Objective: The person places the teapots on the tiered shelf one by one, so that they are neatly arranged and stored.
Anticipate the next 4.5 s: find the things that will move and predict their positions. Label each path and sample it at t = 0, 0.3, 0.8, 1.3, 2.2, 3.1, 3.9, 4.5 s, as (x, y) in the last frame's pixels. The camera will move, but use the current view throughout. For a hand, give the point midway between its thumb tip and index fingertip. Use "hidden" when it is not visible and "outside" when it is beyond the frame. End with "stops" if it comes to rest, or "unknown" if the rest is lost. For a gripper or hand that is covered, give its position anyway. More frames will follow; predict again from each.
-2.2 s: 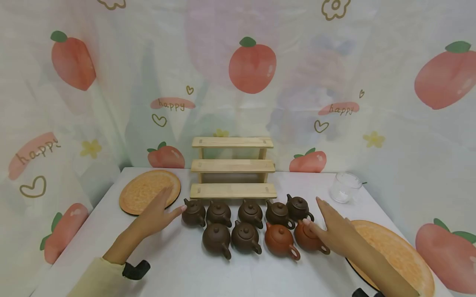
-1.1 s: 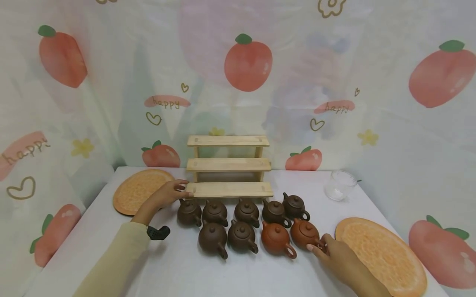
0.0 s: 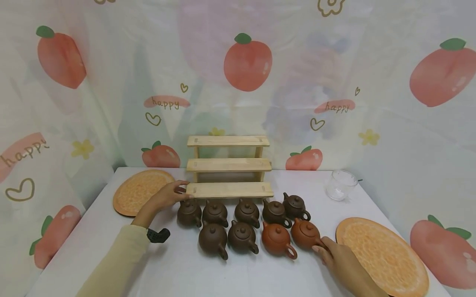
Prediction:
reddish-brown clay teapot: (305, 234) (305, 234) (307, 227) (302, 210) (285, 171) (265, 140) (258, 134) (257, 134)
right hand: (324, 250) (325, 249) (328, 244) (322, 226) (300, 184) (281, 149) (272, 141) (271, 142)

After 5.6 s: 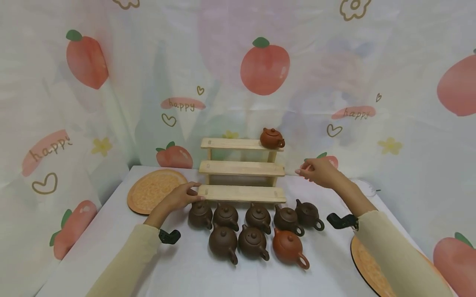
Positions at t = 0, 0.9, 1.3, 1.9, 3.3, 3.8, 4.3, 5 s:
dark brown clay teapot: (307, 214) (307, 214) (308, 214) (308, 214) (307, 208) (304, 199) (293, 193) (267, 179)
right hand: (306, 173) (323, 224) (323, 227) (324, 227) (324, 223) (321, 215) (311, 208) (284, 191)

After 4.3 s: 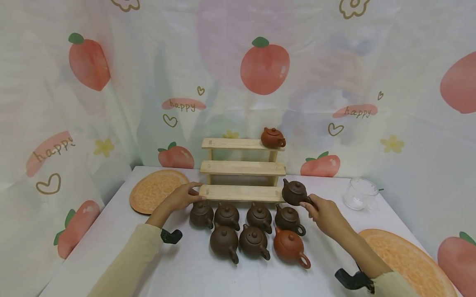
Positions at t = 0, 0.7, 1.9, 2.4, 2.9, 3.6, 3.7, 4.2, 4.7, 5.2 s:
dark brown clay teapot: (294, 192) (267, 178) (247, 137) stops
right hand: (312, 207) (285, 190) (263, 148) (262, 145) (261, 144) (261, 143) (261, 144) (268, 160) (289, 196) (303, 226)

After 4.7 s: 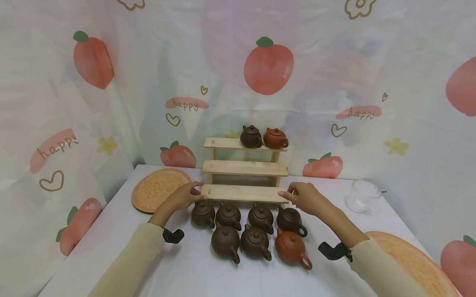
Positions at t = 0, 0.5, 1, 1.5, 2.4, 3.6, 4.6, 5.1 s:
dark brown clay teapot: (289, 219) (289, 219) (289, 219) (289, 219) (290, 220) (277, 199) (243, 160) (229, 139)
right hand: (291, 196) (306, 227) (308, 232) (307, 234) (308, 234) (294, 214) (261, 173) (243, 151)

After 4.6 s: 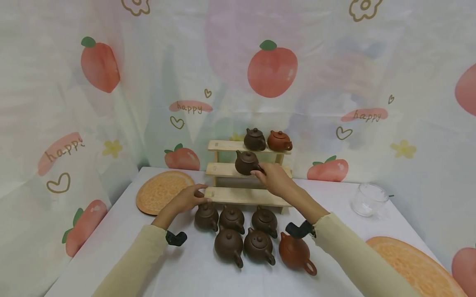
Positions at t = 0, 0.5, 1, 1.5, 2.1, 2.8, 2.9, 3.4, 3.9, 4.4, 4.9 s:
dark brown clay teapot: (247, 163) (233, 141) (229, 137) stops
right hand: (265, 176) (247, 153) (242, 141) (240, 142) (241, 142) (250, 169) (255, 172) (296, 220) (311, 267) stops

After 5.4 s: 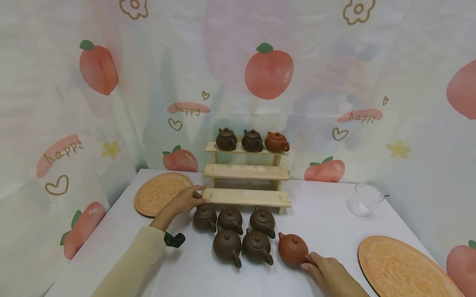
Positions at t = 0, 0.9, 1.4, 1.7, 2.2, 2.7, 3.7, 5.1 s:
round reddish-brown clay teapot: (293, 250) (294, 235) (291, 211) (291, 192) (284, 173) (278, 167) stops
right hand: (311, 264) (314, 251) (311, 227) (310, 208) (302, 187) (295, 179) (293, 179) (281, 236)

